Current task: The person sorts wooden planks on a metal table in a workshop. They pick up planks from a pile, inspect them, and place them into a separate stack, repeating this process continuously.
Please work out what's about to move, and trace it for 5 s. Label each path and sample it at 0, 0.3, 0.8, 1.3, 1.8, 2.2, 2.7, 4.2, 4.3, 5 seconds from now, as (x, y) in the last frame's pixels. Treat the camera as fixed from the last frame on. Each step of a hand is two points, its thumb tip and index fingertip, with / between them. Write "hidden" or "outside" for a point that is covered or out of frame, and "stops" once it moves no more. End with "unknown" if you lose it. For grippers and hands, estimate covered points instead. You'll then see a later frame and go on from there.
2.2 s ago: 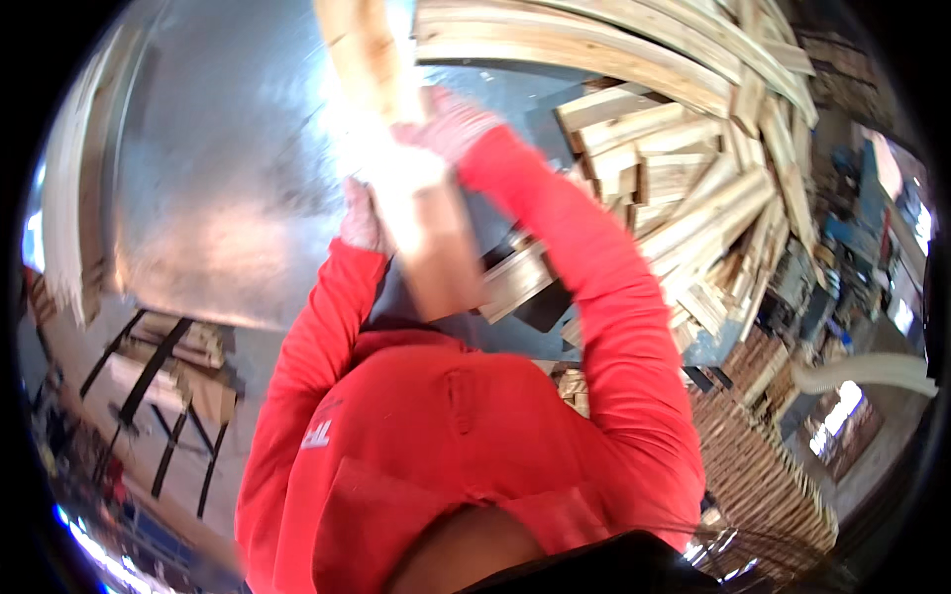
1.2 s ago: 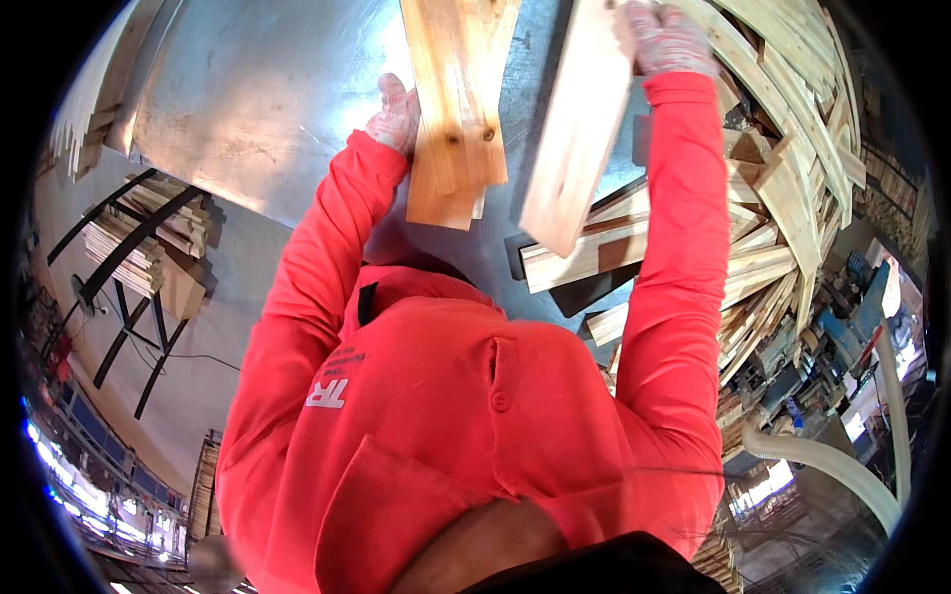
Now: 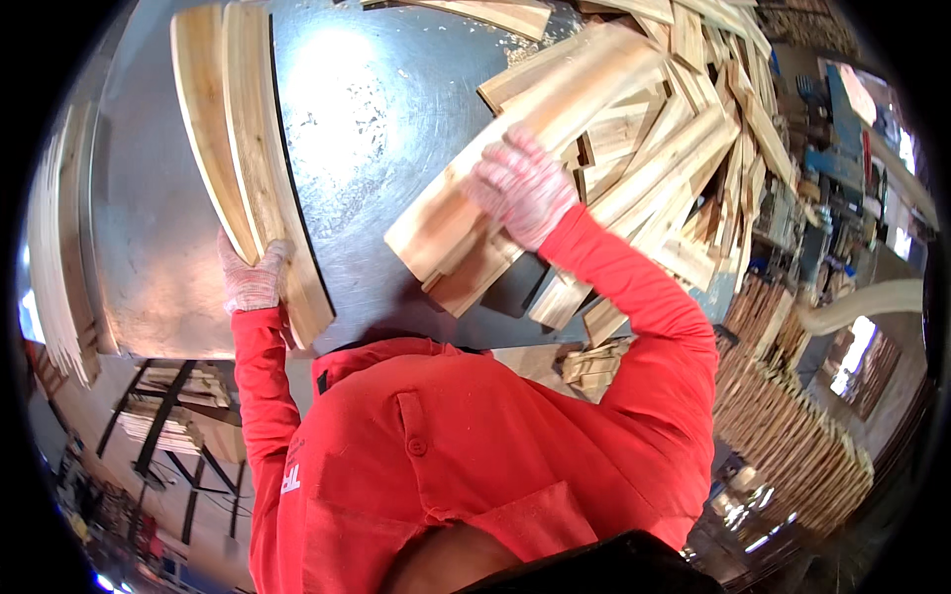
bundle of wooden planks: (248, 166) (254, 166) (262, 184) (263, 179) (262, 167) (253, 187) (223, 210) hidden hidden hidden
pale wooden plank: (523, 146) (510, 120) hidden hidden hidden hidden hidden hidden hidden hidden
pale wooden plank: hidden hidden hidden hidden (554, 49) (304, 151) hidden hidden hidden hidden
left hand: (286, 242)/(237, 222) (287, 239)/(236, 217) (295, 250)/(222, 227) (298, 260)/(225, 227) (291, 267)/(219, 233) (288, 268)/(212, 251) (210, 277)/(223, 247) (383, 165)/(385, 156) (382, 168)/(379, 158) (404, 196)/(394, 191)
right hand: (498, 201)/(490, 179) (445, 191)/(510, 141) (406, 181)/(458, 149) (401, 110)/(483, 94) (550, 22)/(611, 44) (294, 209)/(320, 164) (248, 215)/(261, 168) (596, 60)/(635, 21) (629, 44)/(677, 6) (447, 212)/(462, 185)

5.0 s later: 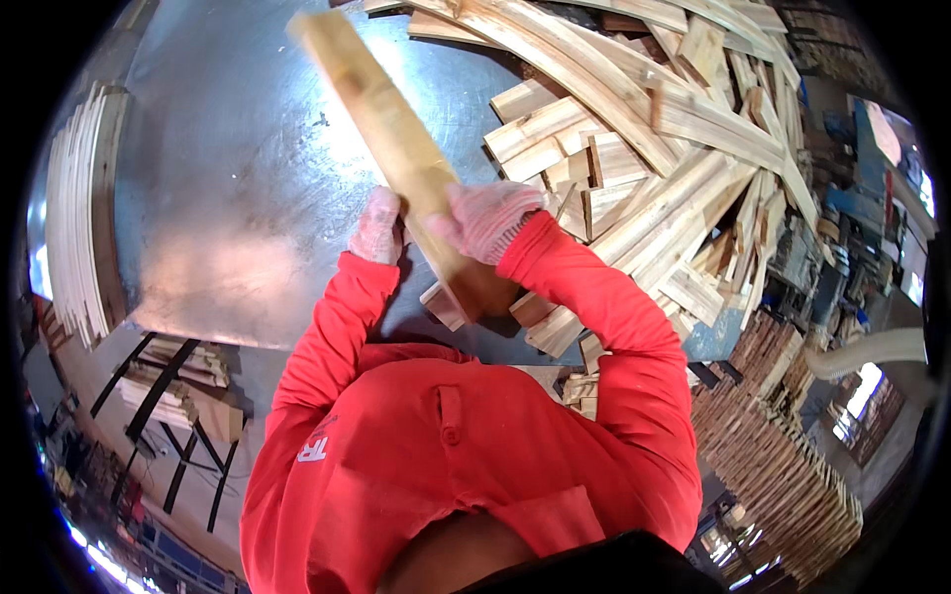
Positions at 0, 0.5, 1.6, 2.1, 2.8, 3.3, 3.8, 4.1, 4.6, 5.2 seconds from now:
bundle of wooden planks: (401, 171) (383, 182) (395, 194) (316, 223) (246, 198) (125, 210) hidden hidden hidden hidden
pale wooden plank: (721, 126) (721, 126) (535, 44) hidden hidden hidden hidden hidden hidden hidden
pale wooden plank: hidden hidden hidden hidden hidden hidden (663, 84) (646, 127) (653, 230) (635, 228)
bundle of wooden planks: hidden hidden hidden hidden hidden hidden hidden (577, 60) (555, 108) (401, 124)
left hand: (405, 204)/(398, 198) (383, 193)/(395, 178) (381, 188)/(372, 180) (302, 186)/(261, 181) (235, 225)/(232, 215) (140, 267)/(108, 261) (175, 219)/(135, 206) (499, 54)/outside (464, 126)/(467, 104) (582, 39)/outside
right hand: (445, 225)/(464, 199) (405, 181)/(440, 98) (575, 101)/(606, 49) (308, 174)/(334, 161) (273, 218)/(286, 175) (177, 257)/(166, 237) (569, 29)/(658, 66) (614, 119)/(630, 125) (588, 241)/(661, 252) (566, 313)/(630, 284)

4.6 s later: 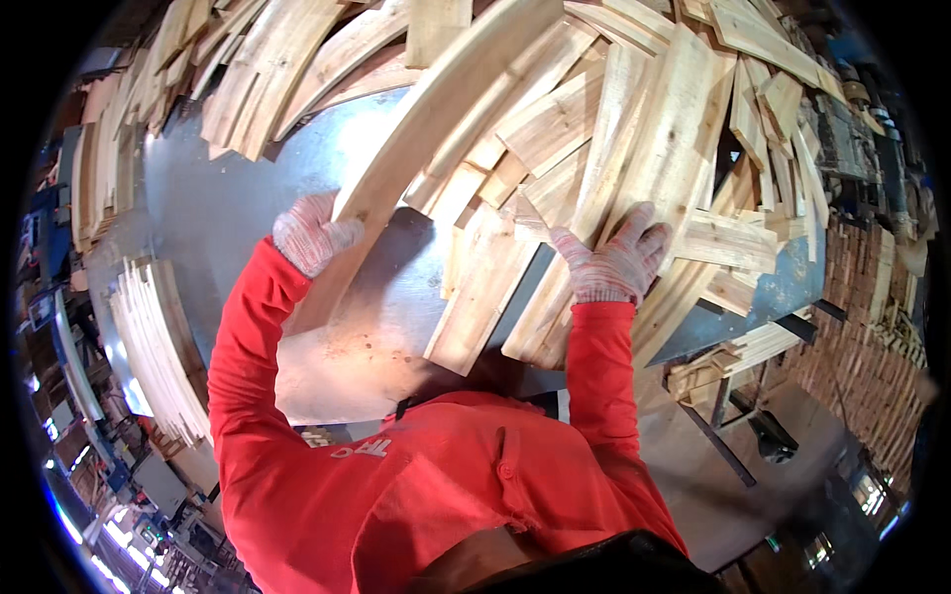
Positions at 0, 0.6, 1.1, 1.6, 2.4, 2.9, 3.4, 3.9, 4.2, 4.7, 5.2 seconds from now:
pale wooden plank: (632, 186) (610, 194) (325, 243) hidden hidden hidden hidden hidden hidden hidden hidden
bundle of wooden planks: (409, 141) (308, 234) (257, 296) (275, 317) (248, 357) (200, 348) (192, 359) hidden hidden hidden hidden
bundle of wooden planks: hidden hidden hidden hidden hidden hidden (343, 155) (350, 235) (345, 223) (368, 269) (360, 256)
wide wooden plank: hidden hidden hidden hidden hidden hidden (430, 115) (430, 115) (502, 74) (398, 198) hidden
pale wooden plank: hidden hidden hidden hidden hidden hidden hidden hidden outside outside (520, 17)
left hand: (356, 205)/(362, 179) (443, 47)/(420, 4) (286, 344)/(285, 316) (333, 362)/(278, 352) (262, 408)/(283, 366) (240, 415)/(216, 419) (263, 324)/(261, 296) (355, 256)/(367, 246) (368, 263)/(374, 247) (359, 272)/(364, 260) (372, 296)/(371, 275)
right hand: (565, 235)/(656, 205) (572, 322)/(638, 258) (351, 331)/(342, 272) (510, 253)/(579, 197) (309, 313)/(311, 292) (237, 401)/(237, 379) (333, 174)/(372, 134) (394, 226)/(395, 184) (480, 76)/outside (390, 134)/(348, 161) (458, 36)/(520, 48)

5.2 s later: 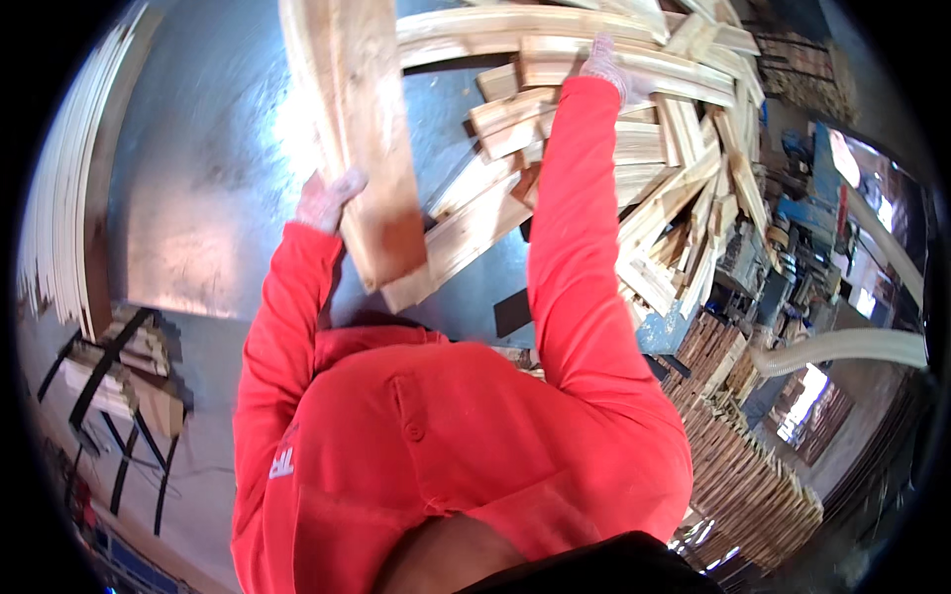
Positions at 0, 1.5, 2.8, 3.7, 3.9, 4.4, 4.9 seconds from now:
bundle of wooden planks: (361, 134) (217, 139) (77, 151) hidden hidden hidden hidden
bundle of wooden planks: hidden hidden hidden (581, 33) (580, 19) hidden (458, 42)
pale wooden plank: hidden hidden hidden (618, 138) (613, 147) (584, 123) hidden
long wooden plank: hidden hidden hidden hidden hidden (696, 102) (656, 86)
left hand: (355, 178)/(353, 159) (250, 241)/(178, 217) (86, 231)/(57, 214) (230, 93)/(240, 41) (472, 32)/outside outside (417, 87)/(415, 78)
right hand: (592, 40)/(607, 76) (234, 140)/(257, 122) (72, 173)/(111, 100) (550, 110)/(616, 137) (543, 169)/(604, 187) (508, 231)/(559, 199) (594, 81)/(613, 26)

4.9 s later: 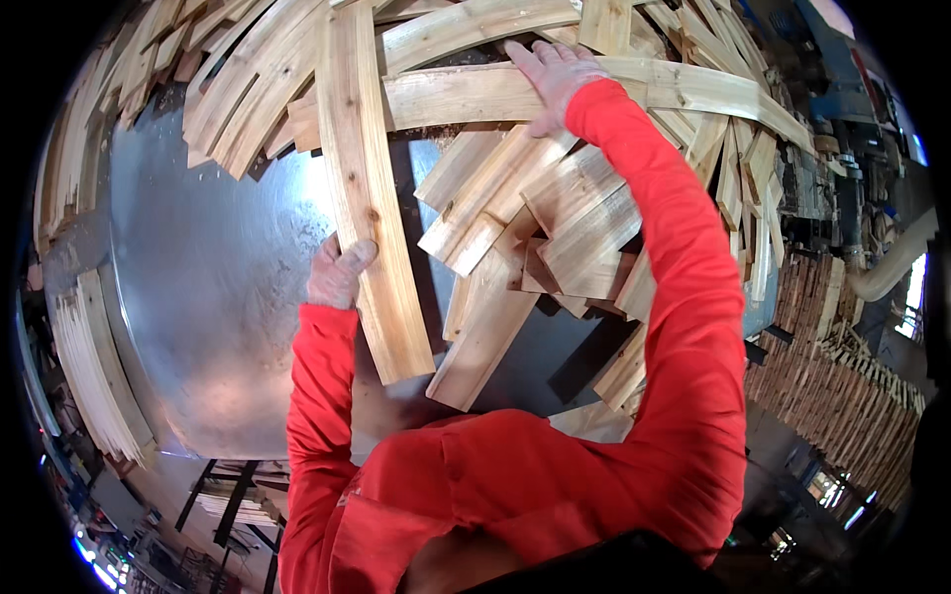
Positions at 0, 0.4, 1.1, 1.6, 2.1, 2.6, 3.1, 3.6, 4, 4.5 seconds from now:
bundle of wooden planks: (364, 193) (332, 293) (391, 319) (299, 315) (276, 255) (261, 330) (252, 345) (231, 331) (216, 330) (220, 346)
long wooden plank: (594, 89) (495, 144) hidden hidden hidden hidden hidden hidden hidden hidden
pale wooden plank: hidden hidden (554, 146) (360, 312) (238, 361) hidden hidden hidden hidden hidden
pale wooden plank: hidden hidden hidden hidden hidden hidden (300, 320) (296, 301) hidden hidden
pale wooden plank: hidden hidden hidden hidden (347, 168) (347, 168) (347, 168) (347, 168) (347, 154) (268, 367)
left hand: (366, 244)/(366, 224) (339, 297)/(334, 282) (376, 300)/(375, 289) (286, 320)/(284, 311) (247, 368)/(252, 361) (226, 355)/(229, 341) (225, 345)/(221, 343) (258, 336)/(215, 321) (244, 355)/(208, 338) (244, 384)/(215, 360)
right hand: (533, 118)/(513, 43) (505, 170)/(521, 140) (625, 227)/(639, 161) (340, 341)/(349, 305) (351, 348)/(347, 271) (285, 340)/(289, 328) (305, 322)/(309, 313) (303, 315)/(317, 305) (307, 232)/(298, 200) (294, 387)/(301, 383)

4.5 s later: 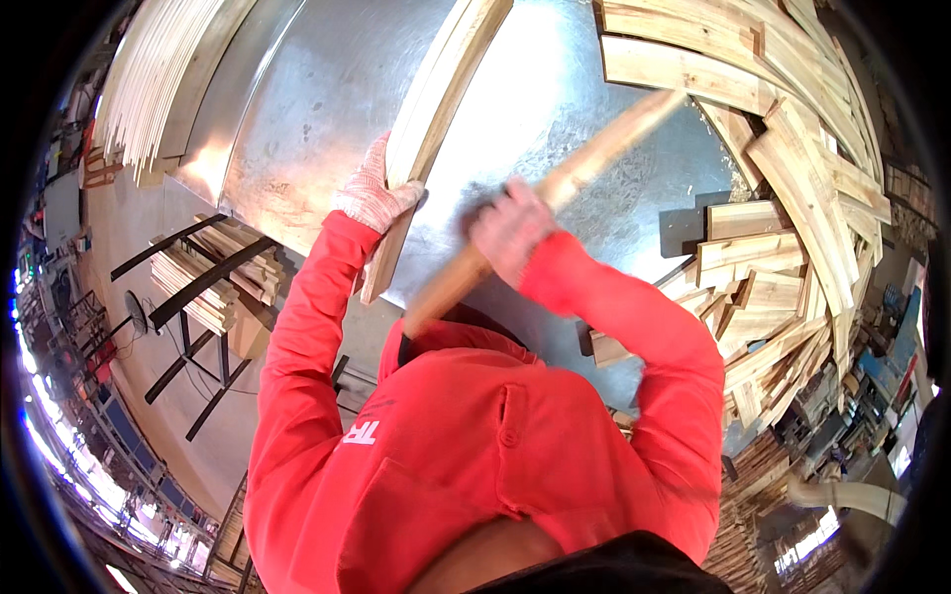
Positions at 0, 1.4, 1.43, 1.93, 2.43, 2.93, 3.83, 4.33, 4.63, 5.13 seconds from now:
bundle of wooden planks: (428, 126) (409, 178) (408, 180) (407, 193) (406, 119) (302, 63) hidden hidden hidden hidden
bundle of wooden planks: hidden hidden hidden hidden hidden hidden (707, 140) (569, 198) (580, 202) (579, 216)
pale wooden plank: hidden hidden hidden hidden hidden hidden (717, 78) (715, 82) (645, 177) hidden
left hand: (417, 185)/(394, 132) (405, 219)/(358, 173) (390, 219)/(356, 177) (383, 228)/(373, 183) (408, 184)/(360, 143) (298, 141)/(257, 104) (552, 235)/(549, 205) (577, 233)/(569, 216) (575, 212)/(577, 209) (579, 229)/(574, 216)
right hand: (494, 238)/(498, 241) (455, 115)/(482, 125) (454, 121)/(473, 132) (479, 164)/(473, 163) (411, 234)/(434, 197) (460, 247)/(472, 221) (770, 200)/(782, 173) (729, 158)/(766, 145) (647, 250)/(672, 208) (671, 274)/(710, 241)

